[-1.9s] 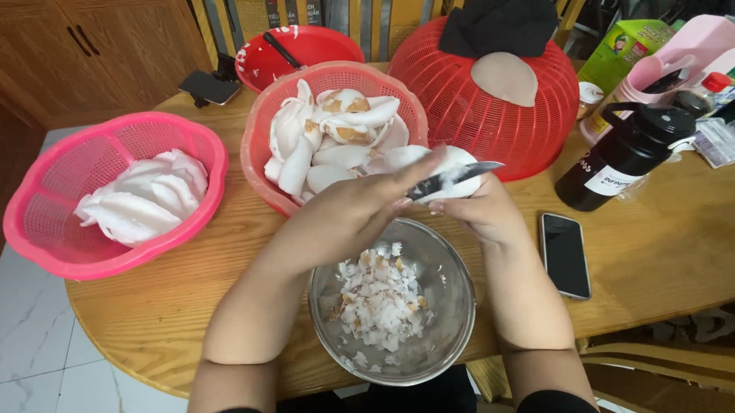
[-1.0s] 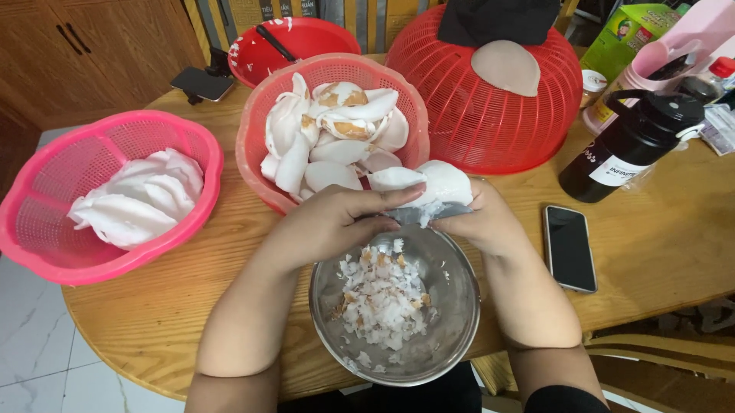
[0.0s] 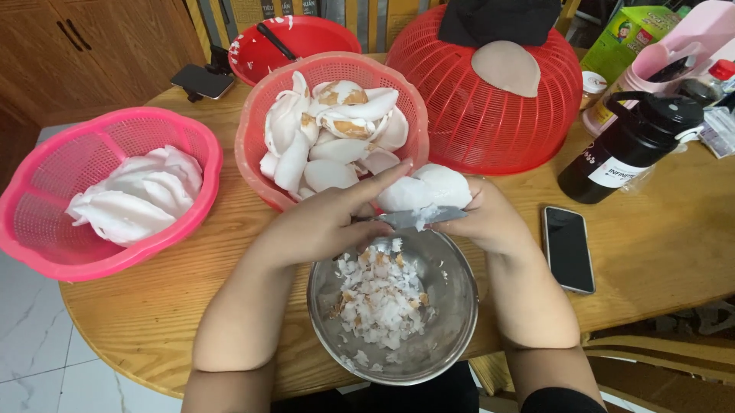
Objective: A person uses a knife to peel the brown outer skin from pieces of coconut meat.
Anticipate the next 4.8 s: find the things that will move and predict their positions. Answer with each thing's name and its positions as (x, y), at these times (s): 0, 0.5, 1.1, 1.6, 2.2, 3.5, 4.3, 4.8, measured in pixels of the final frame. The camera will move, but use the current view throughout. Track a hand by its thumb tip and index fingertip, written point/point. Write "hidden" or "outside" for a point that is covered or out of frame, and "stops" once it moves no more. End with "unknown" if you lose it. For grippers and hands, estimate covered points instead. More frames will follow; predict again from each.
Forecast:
curved white piece of coconut meat: (427, 189) (423, 193) (423, 202) (418, 207) (423, 207) (423, 207) (418, 200) (412, 195)
left hand: (387, 229)/(405, 165) (387, 225)/(408, 184) (391, 235)/(417, 184) (390, 233)/(415, 187) (391, 234)/(416, 190) (395, 229)/(416, 196) (394, 231)/(415, 182) (397, 226)/(417, 179)
right hand: (424, 229)/(420, 193) (423, 232)/(415, 202) (421, 238)/(412, 208) (410, 249)/(407, 229) (421, 243)/(414, 222) (405, 232)/(417, 231) (409, 232)/(413, 218) (400, 223)/(407, 215)

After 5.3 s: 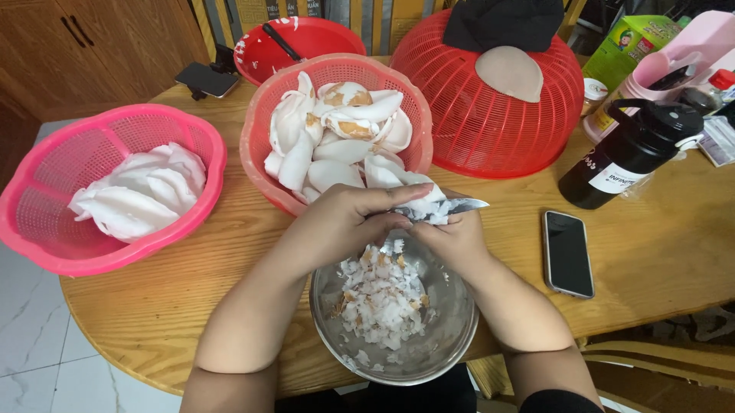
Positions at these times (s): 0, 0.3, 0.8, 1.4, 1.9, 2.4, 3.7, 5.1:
small paring knife with steel blade: (430, 209) (432, 209) (396, 217) (417, 257) (409, 237) (442, 247) (412, 214) (436, 209)
curved white piece of coconut meat: (404, 184) (405, 181) (418, 183) (420, 177) (423, 175) (425, 174) (422, 193) (411, 173)
left hand: (406, 221)/(425, 188) (406, 221)/(425, 194) (363, 224)/(387, 218) (372, 258)/(434, 243) (370, 251)/(415, 250) (378, 263)/(441, 251) (386, 220)/(415, 188) (405, 215)/(427, 160)
right hand: (402, 216)/(410, 213) (393, 213)/(409, 217) (407, 212)/(415, 188) (413, 204)/(420, 176) (414, 203)/(423, 178) (416, 200)/(425, 177) (420, 227)/(418, 204) (406, 207)/(419, 203)

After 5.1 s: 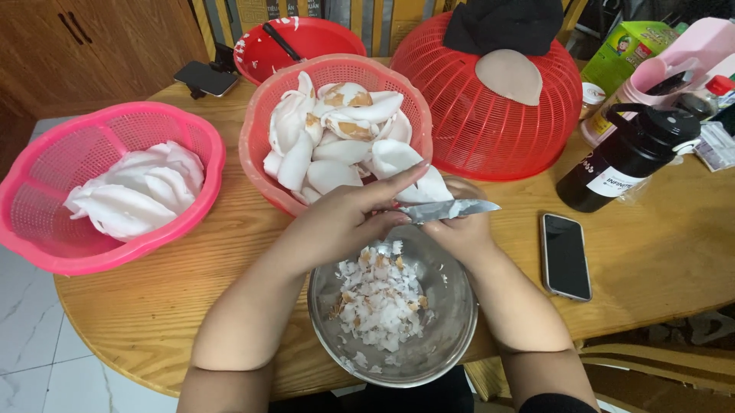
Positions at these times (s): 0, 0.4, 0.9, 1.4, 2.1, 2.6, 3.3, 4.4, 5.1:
small paring knife with steel blade: (436, 211) (437, 209) (441, 208) (448, 202) (445, 211) (445, 203) (433, 187) (436, 210) (436, 210)
curved white piece of coconut meat: (411, 174) (414, 178) (416, 170) (416, 165) (424, 178) (419, 173) (432, 182) (417, 173) (424, 159)
right hand: (406, 208)/(419, 205) (403, 206)/(411, 207) (405, 202)/(414, 189) (403, 195)/(414, 202) (425, 188)/(419, 201) (410, 205)/(417, 211) (413, 206)/(417, 197) (403, 209)/(415, 194) (414, 197)/(423, 194)

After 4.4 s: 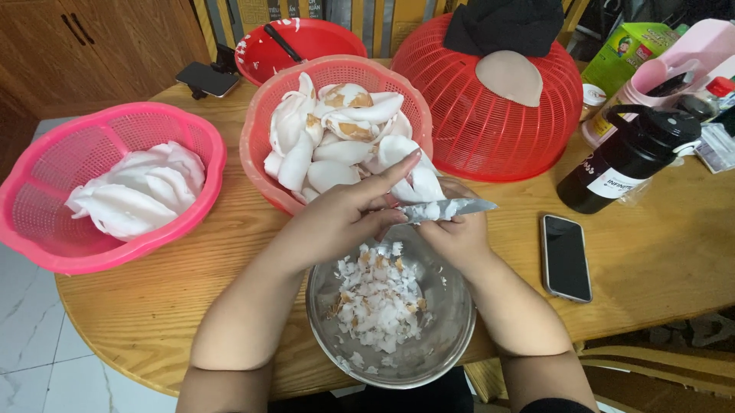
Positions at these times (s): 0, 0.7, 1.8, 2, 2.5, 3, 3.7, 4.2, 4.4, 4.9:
small paring knife with steel blade: (434, 211) (434, 212) (425, 216) (426, 212) (433, 199) (437, 193) (419, 168) (435, 188) (434, 188) (430, 179)
curved white piece of coconut meat: (416, 174) (423, 160) (414, 175) (425, 179) (415, 170) (417, 166) (420, 184) (427, 176) (427, 177) (420, 188)
left hand: (400, 216)/(416, 156) (400, 215)/(424, 174) (392, 220)/(414, 166) (394, 215)/(414, 160) (400, 206)/(421, 163) (405, 202)/(428, 164) (394, 204)/(409, 155) (396, 203)/(412, 156) (397, 200)/(412, 155) (392, 195)/(405, 161)
right hand: (402, 211)/(413, 195) (412, 199)/(421, 195) (412, 201)/(434, 178) (395, 201)/(421, 166) (405, 208)/(412, 180) (411, 209)/(416, 202) (400, 209)/(413, 179) (406, 215)/(419, 183) stops

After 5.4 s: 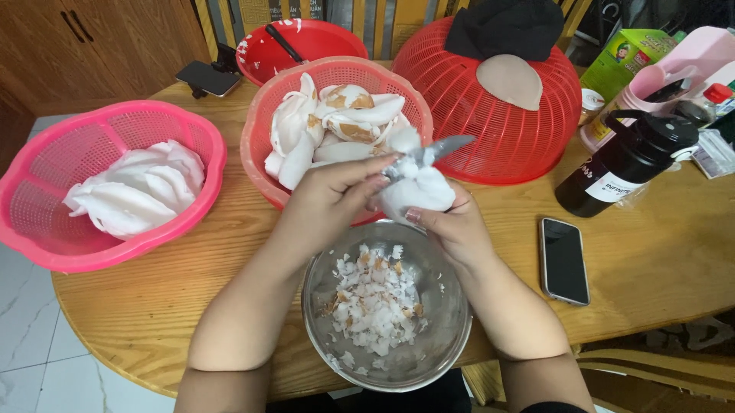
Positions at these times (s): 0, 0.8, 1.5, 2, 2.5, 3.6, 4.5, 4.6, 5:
small paring knife with steel blade: (418, 159) (416, 194) (422, 208) (413, 189) (430, 199) (436, 186) (439, 195) (440, 193) (426, 164)
curved white piece of coconut meat: (416, 189) (412, 174) (404, 201) (403, 220) (413, 216) (416, 212) (421, 212) (422, 210) (418, 203)
left hand: (387, 181)/(402, 152) (381, 201)/(389, 136) (390, 214)/(391, 189) (381, 199)/(391, 179) (395, 205)/(414, 175) (403, 198)/(419, 177) (410, 205)/(432, 173) (410, 206)/(433, 173) (403, 199)/(426, 164)
right hand: (404, 214)/(417, 179) (413, 200)/(411, 156) (407, 203)/(419, 187) (405, 192)/(397, 187) (419, 199)/(424, 174) (420, 205)/(431, 186) (418, 200)/(429, 193) (425, 201)/(436, 195) (421, 194)/(432, 180)

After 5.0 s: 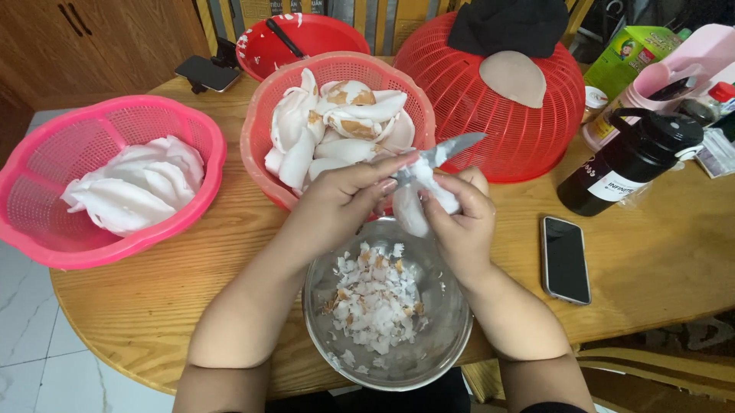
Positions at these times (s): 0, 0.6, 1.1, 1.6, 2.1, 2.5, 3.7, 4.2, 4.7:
small paring knife with steel blade: (427, 159) (433, 184) (433, 176) (435, 184) (442, 238) (425, 190) (419, 191) (406, 198) (416, 197)
curved white piece of coconut meat: (418, 200) (415, 218) (407, 222) (411, 212) (412, 201) (404, 222) stops
left hand: (403, 195)/(427, 160) (404, 193)/(426, 157) (401, 192)/(423, 166) (380, 200)/(419, 183) (389, 238)/(439, 252) (394, 201)/(411, 142) (387, 201)/(415, 156) (382, 200)/(409, 175) (391, 199)/(413, 187)
right hand: (422, 191)/(432, 175) (423, 202)/(418, 176) (417, 195)/(415, 182) (425, 179)/(425, 173) (419, 184)/(419, 165) (413, 204)/(412, 192) (408, 194)/(406, 186) (405, 202)/(405, 183) (402, 201)/(410, 216)

